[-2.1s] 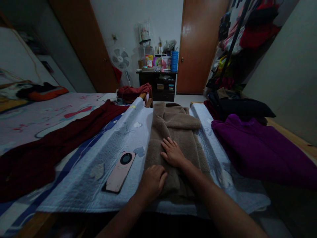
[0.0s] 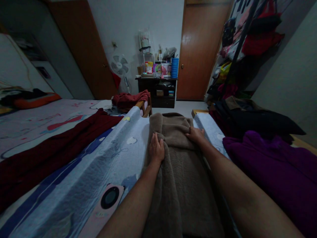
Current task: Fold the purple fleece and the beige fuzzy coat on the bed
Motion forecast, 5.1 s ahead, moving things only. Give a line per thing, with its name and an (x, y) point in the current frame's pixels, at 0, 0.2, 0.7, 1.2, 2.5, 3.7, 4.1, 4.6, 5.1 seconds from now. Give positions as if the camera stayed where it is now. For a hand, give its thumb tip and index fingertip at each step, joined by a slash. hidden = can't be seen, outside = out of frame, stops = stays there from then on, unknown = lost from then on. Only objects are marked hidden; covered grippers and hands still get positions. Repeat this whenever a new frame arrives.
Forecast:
left hand: (161, 140)/(156, 133) (161, 140)/(157, 134) (166, 144)/(163, 138) (166, 143)/(163, 137) (164, 128)/(162, 124) (172, 131)/(169, 128) (177, 134)/(174, 129) (183, 138)/(178, 131) (180, 139)/(178, 132)
right hand: (186, 134)/(189, 131) (193, 128)/(193, 123) (207, 124)/(207, 119) (175, 137)/(176, 133) (183, 124)/(183, 123) (187, 144)/(185, 146) (208, 143)/(205, 144) (223, 139)/(221, 141) (184, 137)/(181, 133)

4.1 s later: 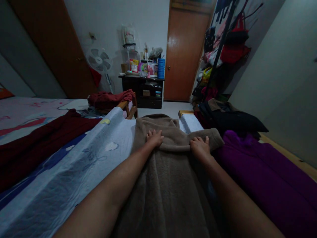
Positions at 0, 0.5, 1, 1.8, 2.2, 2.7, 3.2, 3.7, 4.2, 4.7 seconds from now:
left hand: (164, 136)/(161, 131) (170, 140)/(165, 133) (166, 141)/(165, 133) (151, 131)/(147, 126) (151, 127)/(148, 122) (151, 128)/(146, 123) (152, 129)/(146, 124) (152, 129)/(146, 124) (152, 139)/(149, 134) (146, 146)/(147, 134)
right hand: (194, 144)/(190, 145) (206, 140)/(205, 142) (170, 139)/(167, 135) (161, 138)/(162, 133) (160, 138)/(162, 133) (161, 138)/(163, 133) (161, 138)/(163, 133) (161, 138)/(163, 133) (161, 138)/(163, 133) (158, 148)/(152, 141)

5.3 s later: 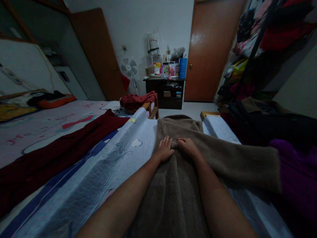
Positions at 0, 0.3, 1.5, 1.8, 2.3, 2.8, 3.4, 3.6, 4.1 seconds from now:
left hand: (172, 151)/(172, 139) (170, 147)/(172, 139) (174, 146)/(174, 140) (174, 145)/(173, 139) (173, 135)/(167, 128) (172, 129)/(166, 123) (173, 131)/(171, 126) (179, 137)/(179, 131) (187, 135)/(186, 129)
right hand: (179, 142)/(175, 144) (177, 147)/(178, 142) (180, 140)/(180, 144) (182, 140)/(182, 138) (181, 143)/(183, 137) (181, 143)/(183, 137) (182, 143)/(183, 136) (182, 143)/(184, 136) (186, 142)/(189, 135)

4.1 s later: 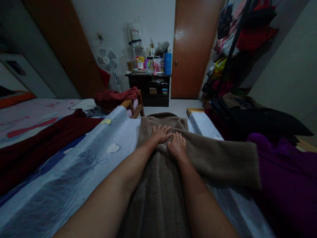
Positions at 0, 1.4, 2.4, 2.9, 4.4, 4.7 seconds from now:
beige fuzzy coat: (166, 167) (166, 167) (165, 166) (166, 167) (167, 176) (167, 179)
left hand: (172, 134)/(171, 127) (162, 132)/(159, 126) (170, 136)/(170, 130) (164, 130)/(161, 123) (161, 186)/(155, 167) (161, 185)/(155, 166)
right hand: (170, 143)/(174, 134) (165, 141)/(172, 134) (173, 140)/(174, 132) (172, 141)/(177, 133) (164, 151)/(165, 144) (165, 164)/(167, 150)

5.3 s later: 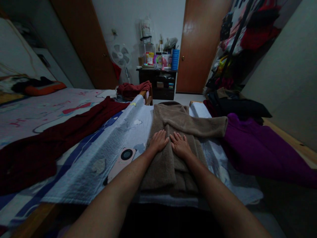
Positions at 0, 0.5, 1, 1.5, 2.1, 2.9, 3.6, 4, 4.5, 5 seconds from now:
left hand: (168, 138)/(165, 132) (168, 138)/(165, 132) (177, 156)/(172, 142) (175, 157)/(173, 145) (176, 165)/(176, 151) (174, 177)/(174, 161) (167, 173)/(171, 169) (167, 170)/(169, 171) (161, 187)/(163, 173) (147, 180)/(147, 176)
right hand: (172, 143)/(170, 135) (170, 163)/(171, 148) (185, 140)/(180, 139) (180, 150)/(182, 140) (185, 164)/(185, 153) (174, 150)/(170, 147) (170, 163)/(167, 155) (179, 178)/(168, 168) (171, 175)/(168, 173) (171, 172)/(169, 172)

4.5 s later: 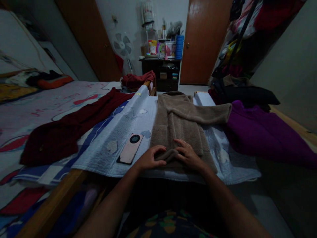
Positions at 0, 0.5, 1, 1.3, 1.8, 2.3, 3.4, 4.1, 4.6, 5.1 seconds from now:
left hand: (167, 164)/(168, 153) (154, 157)/(154, 155) (147, 160)/(150, 158) (148, 159)/(154, 159) (151, 161)/(153, 160) (149, 164)/(155, 162) (151, 164)/(151, 168) (150, 166)/(156, 164) (166, 145)/(170, 137) (172, 131)/(173, 129)
right hand: (175, 155)/(173, 153) (175, 153)/(174, 153) (178, 158)/(173, 152) (173, 158)/(174, 153) (173, 158)/(174, 153) (175, 152)/(174, 153) (159, 149)/(156, 138) (168, 149)/(166, 138) (171, 150)/(171, 138) (180, 146)/(177, 137)

